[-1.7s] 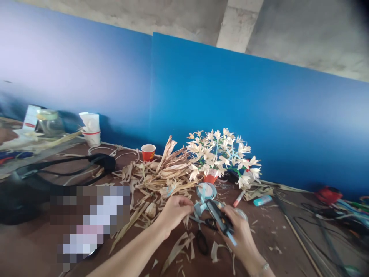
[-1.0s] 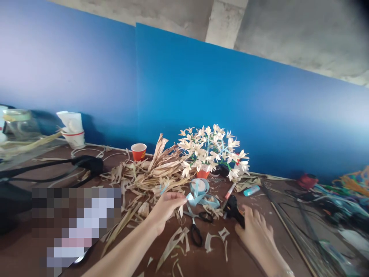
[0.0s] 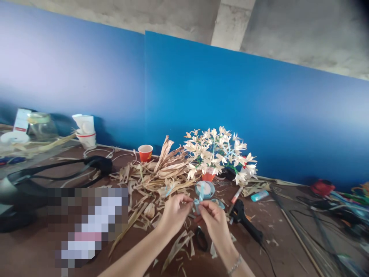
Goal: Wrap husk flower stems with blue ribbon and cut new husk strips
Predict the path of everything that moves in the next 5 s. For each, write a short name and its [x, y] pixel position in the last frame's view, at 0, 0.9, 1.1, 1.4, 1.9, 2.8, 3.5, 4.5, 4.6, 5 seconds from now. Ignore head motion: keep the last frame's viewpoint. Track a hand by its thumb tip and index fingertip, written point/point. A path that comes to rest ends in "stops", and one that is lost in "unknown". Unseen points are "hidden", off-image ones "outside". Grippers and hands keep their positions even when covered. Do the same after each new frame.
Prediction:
husk flower with thin stem: [191, 209] hidden hidden hidden hidden [190, 217] [190, 217] [192, 214] [192, 214] hidden

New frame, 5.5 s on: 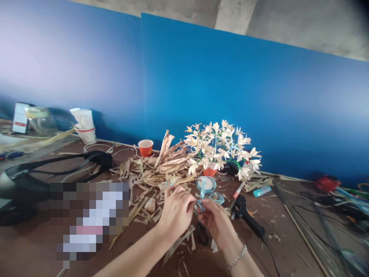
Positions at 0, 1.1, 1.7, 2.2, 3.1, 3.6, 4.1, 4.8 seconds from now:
black-handled scissors: [202, 232] [202, 232] [202, 232] [202, 232] [202, 232] [205, 225] [205, 222] [220, 226]
left hand: [192, 202]/[196, 206] [194, 203]/[196, 208] [193, 194]/[192, 196] [196, 197]/[194, 197] [196, 198]/[193, 204] [190, 190]/[188, 195] [189, 194]/[185, 192] [185, 190]/[183, 190]
right hand: [202, 200]/[201, 203] [200, 200]/[200, 203] [214, 194]/[212, 199] [200, 197]/[199, 196] [200, 199]/[199, 202] [209, 219]/[206, 216] [213, 230]/[206, 216] [214, 230]/[209, 214]

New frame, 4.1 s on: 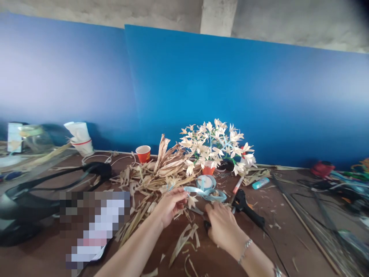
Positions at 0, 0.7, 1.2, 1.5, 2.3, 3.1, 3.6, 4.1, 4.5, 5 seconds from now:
black-handled scissors: [205, 219] [218, 221] [201, 214] [200, 215] [201, 215] [201, 214] stops
husk flower with thin stem: [191, 201] [189, 200] [193, 205] [194, 206] [194, 208] [194, 210] [195, 211] stops
left hand: [189, 194]/[186, 193] [185, 191]/[183, 191] [189, 196]/[186, 194] [190, 196]/[189, 195] [190, 197]/[188, 195] [190, 196]/[185, 198] [190, 196]/[187, 199] [190, 196]/[186, 201] [190, 196]/[189, 199] [191, 198]/[191, 199]
right hand: [215, 226]/[208, 214] [216, 226]/[210, 212] [198, 219]/[194, 204] [196, 217]/[191, 203] [196, 217]/[192, 203] [197, 219]/[193, 213] [199, 219]/[194, 208] stops

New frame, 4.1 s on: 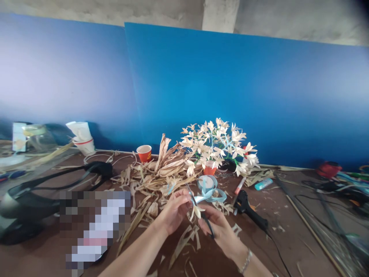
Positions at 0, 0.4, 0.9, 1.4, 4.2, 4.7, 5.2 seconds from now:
black-handled scissors: [201, 213] [202, 213] [202, 213] [202, 213] [214, 213] stops
husk flower with thin stem: [196, 212] [197, 213] [197, 213] [199, 215] [228, 208] stops
right hand: [201, 220]/[197, 209] [201, 220]/[197, 210] [200, 221]/[196, 210] [199, 221]/[196, 211] [211, 217]/[214, 227] [207, 234]/[210, 245] [232, 209]/[230, 206]

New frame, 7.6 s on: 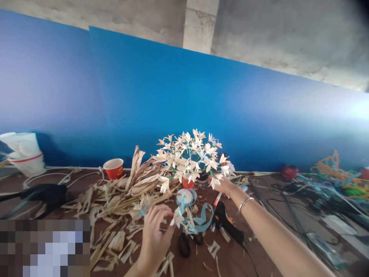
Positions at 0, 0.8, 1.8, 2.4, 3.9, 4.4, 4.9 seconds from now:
husk flower with thin stem: [177, 219] [156, 198] [158, 201] [165, 206] [160, 201] stops
left hand: [172, 219]/[173, 220] [158, 203]/[161, 203] [163, 207]/[164, 208] [169, 211]/[170, 217] [165, 206]/[165, 211] stops

